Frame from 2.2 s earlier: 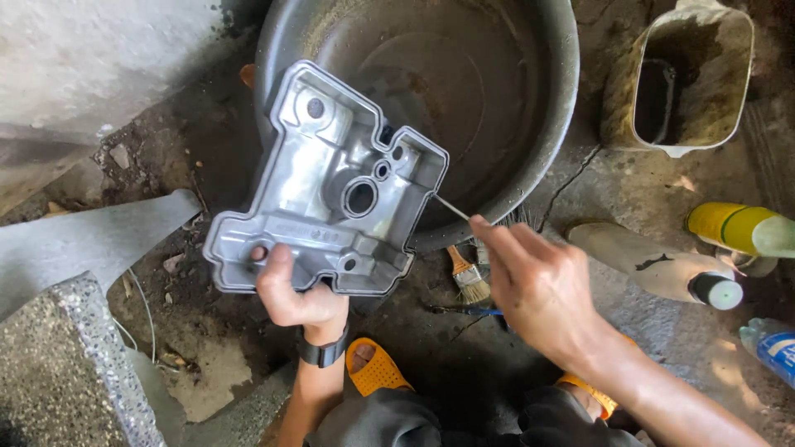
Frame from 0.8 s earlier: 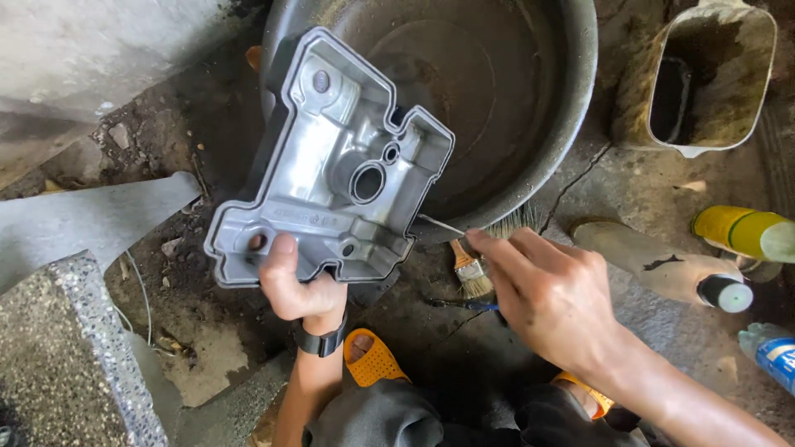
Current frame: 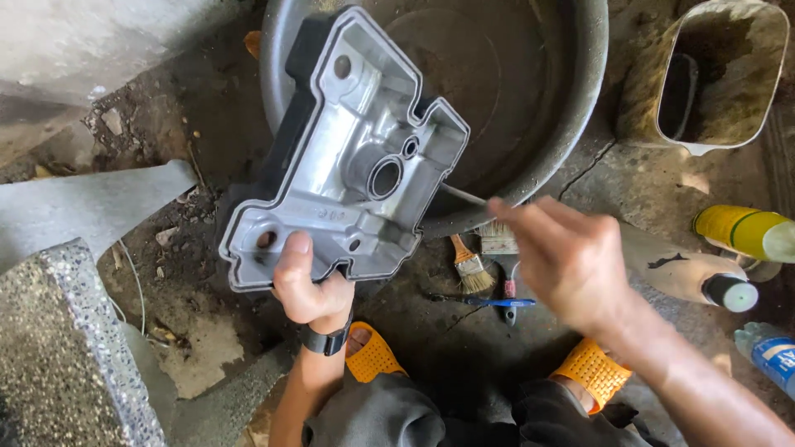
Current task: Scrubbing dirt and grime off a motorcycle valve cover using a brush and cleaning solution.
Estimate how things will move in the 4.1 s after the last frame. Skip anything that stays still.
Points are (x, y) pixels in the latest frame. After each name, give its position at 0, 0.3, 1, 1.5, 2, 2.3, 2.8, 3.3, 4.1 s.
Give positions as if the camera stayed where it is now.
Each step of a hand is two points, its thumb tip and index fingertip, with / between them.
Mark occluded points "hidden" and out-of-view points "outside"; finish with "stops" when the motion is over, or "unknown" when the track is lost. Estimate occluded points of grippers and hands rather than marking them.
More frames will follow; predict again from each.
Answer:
silver and black valve cover: (348, 161) (340, 159) (349, 156) (362, 180) (356, 174) (353, 170) (358, 174) (360, 174) (364, 160)
thin hooked metal pick: (475, 200) (448, 236) (455, 226) (502, 270) (497, 259) (479, 219) (487, 224) (471, 203) (452, 211)
left hand: (332, 232)/(301, 240) (338, 223)/(292, 236) (347, 224)/(304, 227) (328, 233)/(308, 228) (317, 240)/(302, 235) (334, 243)/(303, 245) (321, 250)/(328, 221) (345, 264)/(347, 240) (356, 250)/(353, 224)
right hand: (520, 230)/(496, 210) (518, 248)/(485, 224) (519, 252)/(491, 215) (526, 286)/(503, 275) (519, 288)/(498, 272) (517, 254)/(503, 229) (520, 256)/(512, 230) (501, 242)/(489, 211) (485, 248)/(472, 215)

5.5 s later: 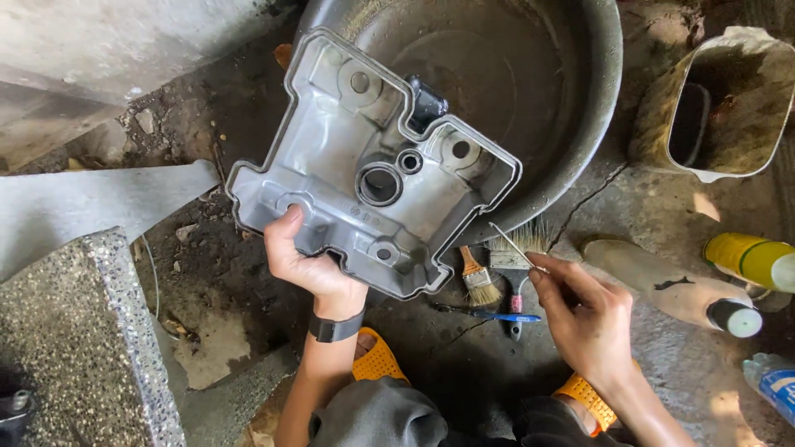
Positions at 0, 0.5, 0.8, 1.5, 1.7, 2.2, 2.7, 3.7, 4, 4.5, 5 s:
silver and black valve cover: (370, 171) (369, 163) (368, 160) (357, 168) (365, 167) (369, 171) (384, 171) (386, 157) (393, 163) (406, 182) (402, 181)
thin hooked metal pick: (523, 255) (491, 272) (480, 261) (457, 243) (465, 251) (550, 244) (482, 216) (466, 210) (479, 207) (485, 220) (484, 225)
left hand: (286, 213)/(298, 191) (295, 218)/(300, 210) (300, 215)/(304, 211) (298, 207)/(309, 190) (302, 209)/(311, 200) (293, 214)/(299, 193) (310, 220)/(312, 208) (326, 235)/(330, 221) (336, 224)/(331, 191) (345, 222)/(343, 191) (336, 216)/(338, 186)
right hand: (537, 277)/(533, 255) (525, 306)/(514, 281) (513, 305)/(497, 268) (496, 290)/(477, 248) (521, 301)/(488, 254) (556, 271)/(557, 256) (482, 229)/(474, 219) (460, 213)/(464, 215) (467, 214)/(471, 207) (471, 225)/(478, 218) (469, 233)/(475, 224)

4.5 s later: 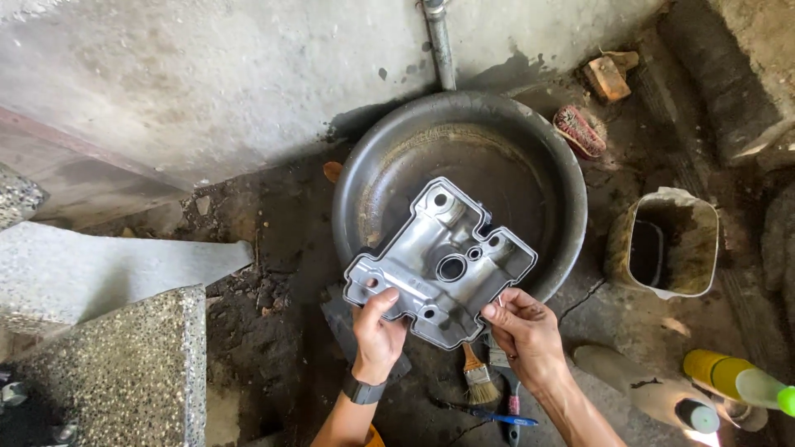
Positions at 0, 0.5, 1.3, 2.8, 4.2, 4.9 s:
silver and black valve cover: (439, 266) (435, 265) (448, 294) (399, 243) (410, 246) (428, 254)
thin hooked metal pick: (502, 303) (500, 307) (513, 240) (512, 296) (478, 301) (475, 311)
left hand: (388, 294)/(387, 269) (381, 288)/(383, 265) (405, 227)/(418, 233) (374, 292)/(357, 272) (386, 298)/(376, 288) (401, 301)/(384, 278)
right hand: (490, 306)/(495, 301) (488, 313)/(493, 306) (506, 268)/(506, 276) (539, 323)/(531, 297) (503, 334)/(494, 310) (500, 343)/(489, 316)

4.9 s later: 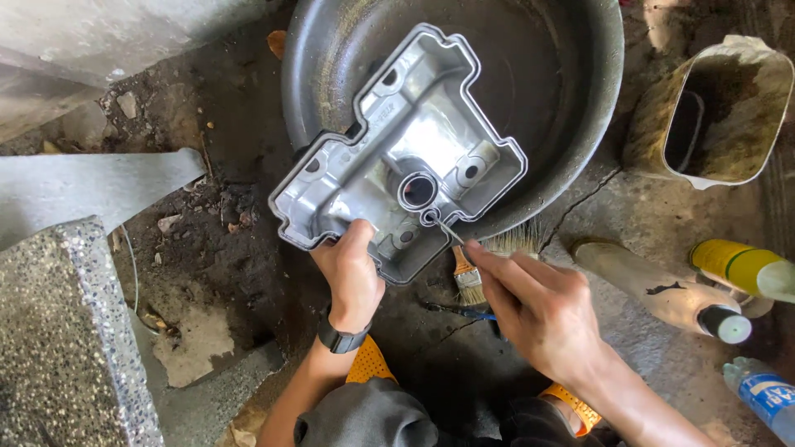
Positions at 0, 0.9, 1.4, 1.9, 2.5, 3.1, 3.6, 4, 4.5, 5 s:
silver and black valve cover: (400, 161) (425, 178) (424, 176) (421, 179) (407, 175) (406, 179) (411, 171) (412, 164) (428, 112) (401, 148)
thin hooked metal pick: (456, 237) (482, 231) (486, 220) (470, 216) (533, 238) (512, 280) (440, 343) (437, 372) stops
left hand: (367, 223)/(345, 195) (381, 232)/(360, 200) (383, 234)/(366, 213) (383, 231)/(362, 198) (369, 226)/(352, 197) (368, 221)/(359, 204) (368, 215)/(361, 205) (368, 212)/(355, 191) (343, 205)/(358, 148) (389, 201)/(388, 187)
right hand: (486, 276)/(474, 243) (506, 266)/(498, 239) (511, 252)/(506, 225) (498, 259)/(486, 222) (550, 275)/(543, 248) (527, 301)/(523, 279) (461, 348)/(461, 345) (467, 253)/(451, 227) (487, 171)/(474, 147) (491, 160)/(475, 147)

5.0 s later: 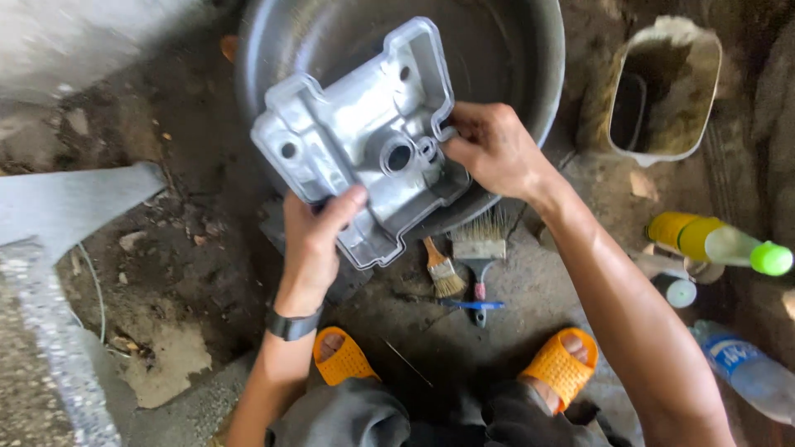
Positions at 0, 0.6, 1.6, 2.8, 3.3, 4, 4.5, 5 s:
silver and black valve cover: (363, 143) (306, 152) (300, 84) (365, 161) (345, 154) (330, 149) (323, 149) (312, 156)
blue toothbrush: (455, 303) (463, 305) hidden (478, 142) (446, 164) (402, 194) (403, 179) (417, 166)
left hand: (354, 197)/(353, 183) (309, 201)/(291, 176) (311, 153)/(274, 127) (368, 223)/(364, 216) (360, 210)/(327, 188) (343, 203)/(293, 188) (336, 206)/(300, 183) (313, 215)/(318, 213)
right hand: (455, 145)/(439, 134) (464, 329)/(456, 311) (777, 99)/(783, 97) (511, 196)/(483, 139) (413, 186)/(407, 177) (401, 202)/(397, 189) (407, 212)/(402, 196) (417, 192)/(409, 176)

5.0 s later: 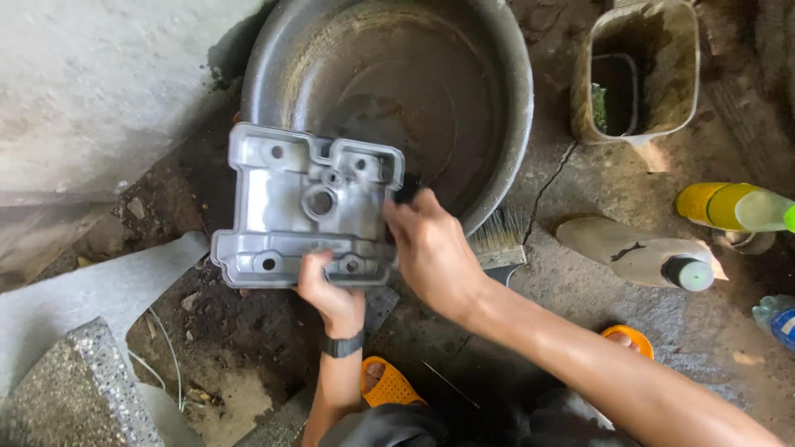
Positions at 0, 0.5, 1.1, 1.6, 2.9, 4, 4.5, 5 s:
silver and black valve cover: (311, 206) (321, 209) (315, 206) (321, 208) (345, 218) (365, 201) (332, 197) (338, 196)
blue toothbrush: (390, 204) (385, 196) (370, 220) (389, 217) (400, 229) (427, 235) (512, 190) (667, 92)
left hand: (319, 257)/(323, 255) (334, 255)/(326, 250) (330, 252)/(341, 248) (332, 254)/(309, 248) (351, 262)/(332, 236) (364, 253)/(336, 225) (348, 251)/(326, 230) (356, 240)/(328, 219)
right hand: (396, 226)/(386, 213) (404, 220)/(391, 205) (389, 252)/(380, 231) (400, 246)/(385, 227) (424, 257)/(412, 232) (495, 276)/(435, 228) (548, 248)/(528, 198) (679, 112)/(702, 111)

